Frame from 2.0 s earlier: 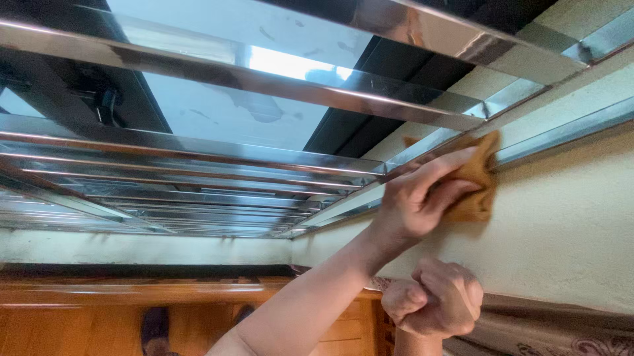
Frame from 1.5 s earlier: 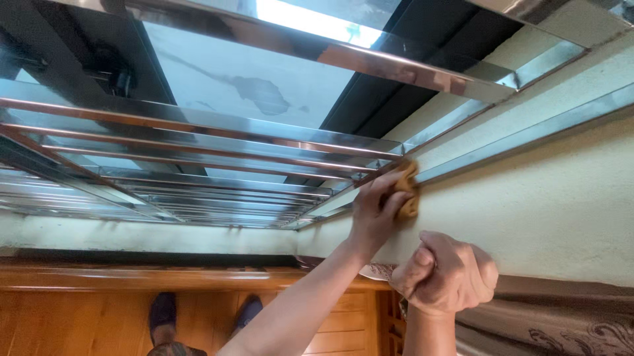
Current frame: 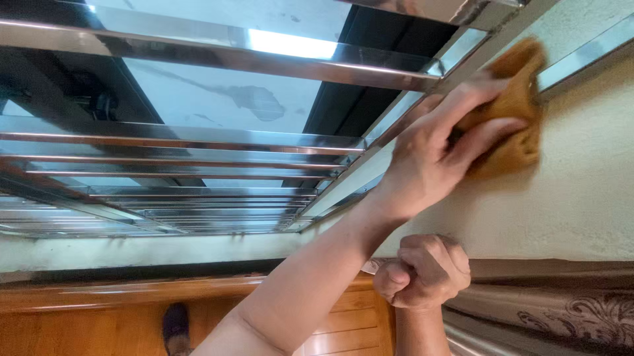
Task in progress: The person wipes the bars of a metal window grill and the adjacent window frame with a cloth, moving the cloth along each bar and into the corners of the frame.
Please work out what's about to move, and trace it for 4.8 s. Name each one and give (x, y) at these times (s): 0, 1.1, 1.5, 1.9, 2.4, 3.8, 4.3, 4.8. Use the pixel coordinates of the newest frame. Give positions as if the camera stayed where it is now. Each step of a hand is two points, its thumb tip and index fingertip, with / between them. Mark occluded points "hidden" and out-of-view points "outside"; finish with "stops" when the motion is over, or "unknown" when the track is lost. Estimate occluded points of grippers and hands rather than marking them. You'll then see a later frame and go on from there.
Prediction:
orange cleaning cloth: (507, 111) (434, 153) (378, 188) (388, 244) (403, 265) (18, 137) (382, 190) (337, 194)
left hand: (506, 131)/(506, 101) (433, 161)/(429, 139) (375, 194)/(372, 179) (373, 214)/(385, 212) (303, 260)/(333, 240) outside (125, 228)/(126, 217) (46, 222)/(19, 196)
right hand: (400, 260)/(404, 253) (400, 254)/(408, 243) (408, 244)/(411, 236) (429, 266)/(448, 252) (430, 264)/(431, 238) (50, 180)/(67, 137) (361, 207)/(384, 185) (315, 188)/(357, 175)

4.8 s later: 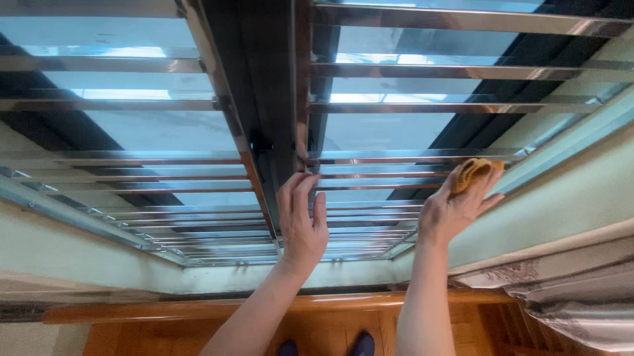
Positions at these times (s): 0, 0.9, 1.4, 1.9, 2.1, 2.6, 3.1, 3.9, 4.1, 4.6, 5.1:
orange cleaning cloth: (475, 175) (456, 159) (324, 164) (444, 162) (354, 168) (415, 167) (325, 164) (346, 171) (339, 164) (455, 167) (453, 172)
left hand: (323, 193)/(318, 177) (337, 177)/(336, 158) (328, 192)/(325, 176) (298, 190)/(298, 177) (299, 195)/(297, 176) (326, 197)/(323, 176) (313, 194)/(315, 179) (331, 188)/(332, 172) (330, 187)/(331, 175) (365, 209)/(361, 196) (326, 191)/(308, 171)
right hand: (455, 175)/(490, 159) (456, 173)/(469, 145) (307, 183)/(316, 162) (440, 169)/(448, 150) (347, 181)/(355, 159) (418, 173)/(418, 155) (299, 174)/(312, 162) (332, 178)/(345, 168) (311, 177)/(320, 163) (457, 174)/(463, 156) (446, 177)/(460, 162)

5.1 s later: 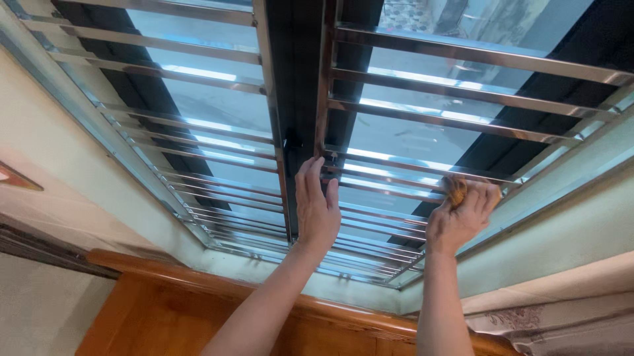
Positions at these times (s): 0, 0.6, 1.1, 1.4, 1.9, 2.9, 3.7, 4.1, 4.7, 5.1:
orange cleaning cloth: (458, 191) (390, 184) (363, 174) (424, 216) (351, 194) (354, 171) (401, 196) (361, 190) (447, 211) (361, 192)
left hand: (335, 181)/(323, 160) (318, 182)/(323, 173) (338, 194)/(343, 184) (344, 197)/(350, 187) (329, 182)/(334, 174) (382, 194)/(388, 183) (372, 199)/(373, 187) (333, 179)/(337, 171) (315, 184)/(321, 178) (314, 189)/(312, 174)
right hand: (451, 195)/(464, 181) (392, 198)/(398, 176) (347, 188)/(369, 177) (412, 224)/(434, 214) (312, 183)/(324, 174) (375, 191)/(370, 176) (390, 201)/(396, 184) (320, 186)/(324, 178) (449, 215)/(456, 208) (345, 193)/(349, 186)

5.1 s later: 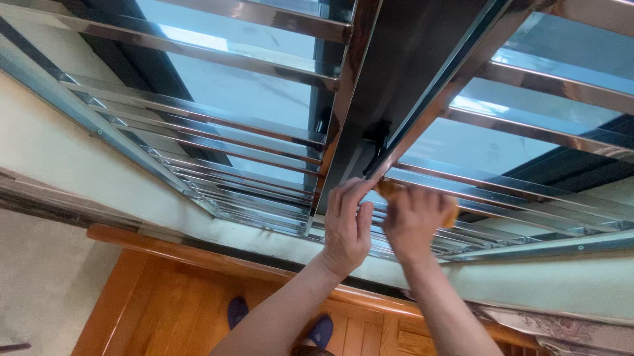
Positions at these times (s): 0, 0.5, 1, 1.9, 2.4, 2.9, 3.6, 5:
orange cleaning cloth: (414, 199) (448, 206) (544, 234) (533, 215) outside (496, 222) (548, 212) outside
left hand: (371, 202)/(371, 183) (411, 216)/(417, 201) (482, 234)/(495, 217) (592, 188)/(593, 174) (590, 176)/(586, 165) (589, 176)/(568, 175) (593, 173)/(570, 173) (584, 182)/(571, 184)
right hand: (393, 197)/(399, 190) (443, 208)/(443, 197) (535, 242)/(544, 235) (541, 212)/(543, 201) outside (507, 224)/(508, 216) (553, 211)/(551, 199) outside

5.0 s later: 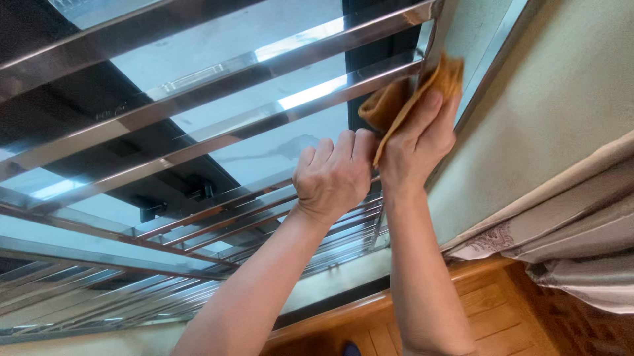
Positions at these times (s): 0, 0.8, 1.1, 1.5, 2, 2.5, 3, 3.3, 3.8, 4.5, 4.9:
orange cleaning cloth: (411, 99) (406, 141) (426, 78) (393, 183) (405, 105) (393, 192) (450, 182) (447, 122) (494, 52) (416, 172) (445, 120)
left hand: (367, 142)/(358, 150) (371, 137)/(356, 148) (362, 141)/(356, 149) (371, 130)/(354, 146) (369, 134)/(355, 148) (379, 128)/(361, 143) (385, 160)/(381, 151) (438, 182)/(435, 148) (494, 94)/(466, 47) (428, 179)/(407, 158) (447, 151)/(431, 125)
right hand: (431, 104)/(432, 80) (421, 139)/(412, 128) (442, 80)/(434, 57) (403, 184)/(393, 174) (431, 110)/(420, 94) (401, 184)/(397, 174) (493, 182)/(475, 160) (467, 128)/(453, 121) (488, 117)/(521, 63) (419, 180)/(418, 149) (436, 146)/(424, 122)

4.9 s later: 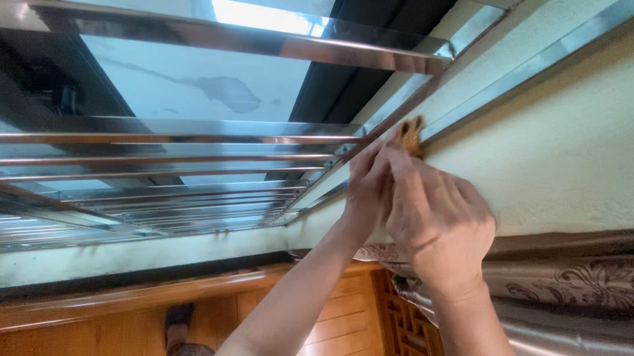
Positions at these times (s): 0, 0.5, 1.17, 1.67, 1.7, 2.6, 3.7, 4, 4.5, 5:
orange cleaning cloth: (410, 138) (369, 182) (343, 191) (463, 136) (459, 136) (425, 151) (392, 264) (397, 342) outside hidden
left hand: (401, 168)/(396, 138) (366, 187)/(364, 160) (336, 200)/(338, 177) (445, 158)/(436, 112) (450, 151)/(442, 107) (420, 178)/(410, 134) (372, 235)/(396, 223) (370, 292)/(417, 303) outside unknown
right hand: (408, 168)/(408, 139) (403, 175)/(391, 151) (405, 184)/(393, 169) (403, 201)/(406, 188) (401, 203)/(404, 189) (398, 193)/(388, 174) (450, 274)/(473, 246) (447, 354)/(447, 312) outside unknown

